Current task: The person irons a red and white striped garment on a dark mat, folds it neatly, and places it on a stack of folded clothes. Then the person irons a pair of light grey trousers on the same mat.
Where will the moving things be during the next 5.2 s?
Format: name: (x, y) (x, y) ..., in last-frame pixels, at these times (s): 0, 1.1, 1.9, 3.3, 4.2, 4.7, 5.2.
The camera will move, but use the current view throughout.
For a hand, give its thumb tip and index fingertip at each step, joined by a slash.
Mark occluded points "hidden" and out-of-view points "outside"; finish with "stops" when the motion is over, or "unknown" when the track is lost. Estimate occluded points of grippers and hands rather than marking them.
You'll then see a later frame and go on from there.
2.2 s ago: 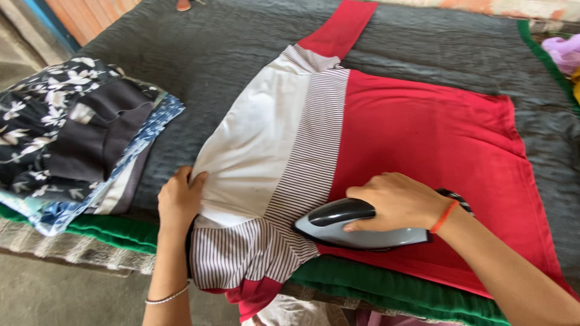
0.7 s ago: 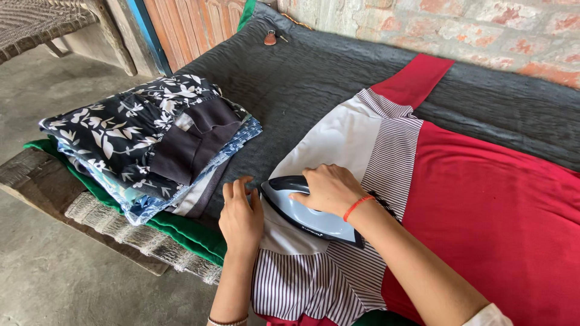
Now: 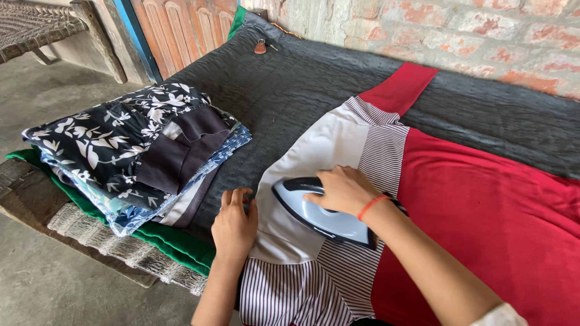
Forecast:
black and grey electric iron: (324, 213) (336, 185) (322, 226) (417, 222) (483, 259) (442, 290) (526, 288)
left hand: (254, 201)/(247, 191) (279, 159)/(277, 157) (273, 150)/(272, 148) (326, 213)/(322, 182) (325, 214)/(321, 184) (379, 225)/(376, 197) (410, 243)/(406, 212)
right hand: (306, 199)/(325, 188) (315, 172)/(332, 164) (302, 221)/(318, 201) (399, 201)/(420, 200) (463, 237)/(489, 237) (424, 279)/(448, 269) (504, 257)/(531, 258)

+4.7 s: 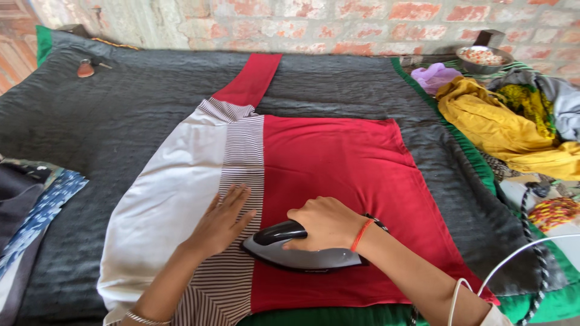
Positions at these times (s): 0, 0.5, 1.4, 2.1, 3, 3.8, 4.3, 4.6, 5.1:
black and grey electric iron: (306, 249) (368, 215) (459, 226) (396, 202) (396, 161) (311, 163) (261, 158) (252, 167) (224, 159)
left hand: (252, 214)/(245, 188) (286, 217)/(277, 189) (288, 218)/(279, 190) (285, 218)/(278, 191) (300, 231)/(298, 201) (279, 216)/(277, 193) (222, 203)/(205, 182) (210, 205)/(195, 184) (208, 203)/(196, 186)
right hand: (289, 247)/(308, 229) (348, 198)/(367, 190) (437, 207)/(460, 207) (379, 181)/(396, 169) (387, 139)/(400, 132) (295, 156)/(305, 145) (241, 153)/(249, 139) (237, 165)/(246, 157) (207, 158)/(218, 149)

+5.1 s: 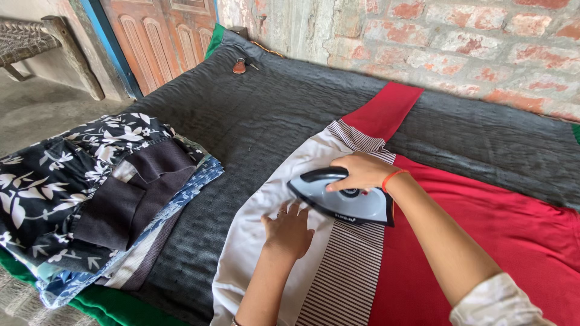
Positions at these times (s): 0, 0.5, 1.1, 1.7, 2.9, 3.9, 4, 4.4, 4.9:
black and grey electric iron: (344, 196) (332, 192) (371, 181) (351, 176) (404, 202) (444, 193) (451, 197) (495, 212) (514, 277)
left hand: (312, 234)/(303, 210) (309, 230)/(299, 212) (313, 217)/(298, 202) (313, 212)/(301, 188) (316, 213)/(303, 189) (374, 244)/(359, 209) (368, 241)/(355, 208) (363, 240)/(354, 207) (363, 240)/(353, 208)
right hand: (329, 190)/(339, 180) (319, 184)/(329, 172) (356, 172)/(364, 162) (337, 170)/(345, 158) (387, 185)/(403, 180) (430, 172)/(448, 168) (438, 179)/(454, 175) (480, 189)/(500, 187) (495, 262)/(518, 258)

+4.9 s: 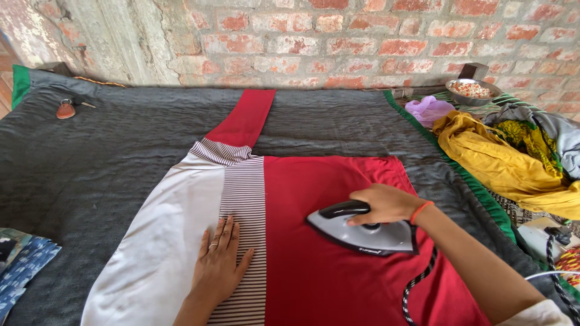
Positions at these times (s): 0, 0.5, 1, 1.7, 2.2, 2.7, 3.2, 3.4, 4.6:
black and grey electric iron: (364, 229) (357, 223) (373, 191) (393, 192) (384, 248) (426, 227) (415, 195) (413, 205) (371, 213)
left hand: (250, 250)/(234, 223) (271, 229)/(251, 207) (307, 231)/(286, 207) (304, 229)/(287, 207) stops
right hand: (348, 224)/(364, 212) (339, 206)/(353, 195) (359, 171)/(371, 164) (380, 172)/(393, 164) (366, 228)/(381, 218) (406, 201)/(424, 201) (398, 173)/(415, 172) (395, 185)/(410, 183) (351, 199)/(364, 195)

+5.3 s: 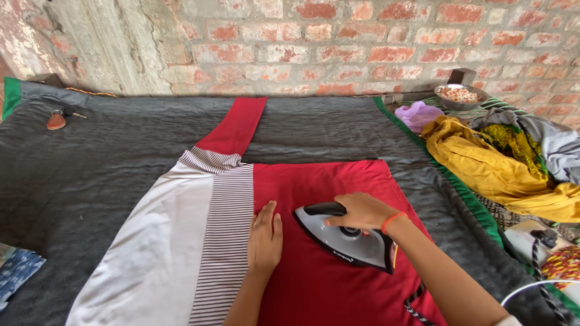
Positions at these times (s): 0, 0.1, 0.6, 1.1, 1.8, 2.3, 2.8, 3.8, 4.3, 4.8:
black and grey electric iron: (347, 236) (338, 235) (311, 204) (354, 198) (432, 218) (512, 236) (506, 199) (483, 196) (491, 213) (491, 213)
red and white striped long-sleeve shirt: (270, 246) (270, 246) (270, 246) (270, 246) (270, 246) (270, 246) (270, 246) (270, 246) (270, 246) (279, 265)
left hand: (278, 218)/(272, 204) (278, 218)/(272, 204) (287, 226)/(272, 206) (293, 232)/(275, 210) (290, 236)/(273, 214) (448, 318)/(433, 286) outside outside outside outside
right hand: (325, 222)/(342, 216) (318, 221)/(337, 216) (294, 187)/(309, 181) (336, 180)/(352, 177) (404, 194)/(424, 203) (466, 200)/(481, 205) (463, 210)/(481, 199) (450, 208)/(478, 199) outside/(456, 324) outside

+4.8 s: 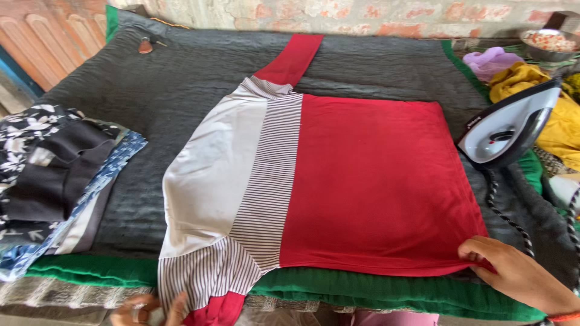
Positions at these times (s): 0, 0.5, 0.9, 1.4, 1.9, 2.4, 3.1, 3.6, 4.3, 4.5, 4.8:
red and white striped long-sleeve shirt: (313, 181) (310, 184) (315, 141) (311, 145) (305, 147) (311, 148) (309, 151) (306, 145) (313, 147) (309, 147) (315, 147)
left hand: (179, 291)/(144, 301) (156, 293)/(163, 281) (186, 121)/(191, 123) (188, 207)/(172, 208) (213, 178)/(206, 165) (208, 145)/(202, 130) (169, 176)/(160, 173) (228, 141)/(211, 129) (229, 123)/(221, 114) (200, 140)/(191, 131) (182, 174)/(171, 173)
right hand: (469, 270)/(459, 252) (477, 247)/(464, 233) (444, 149)/(440, 142) (385, 185)/(384, 175) (315, 240)/(307, 232) (411, 208)/(411, 199) (461, 201)/(472, 198) (424, 151)/(416, 139) (431, 157)/(425, 152) (429, 171)/(434, 161) (444, 192)/(473, 195)

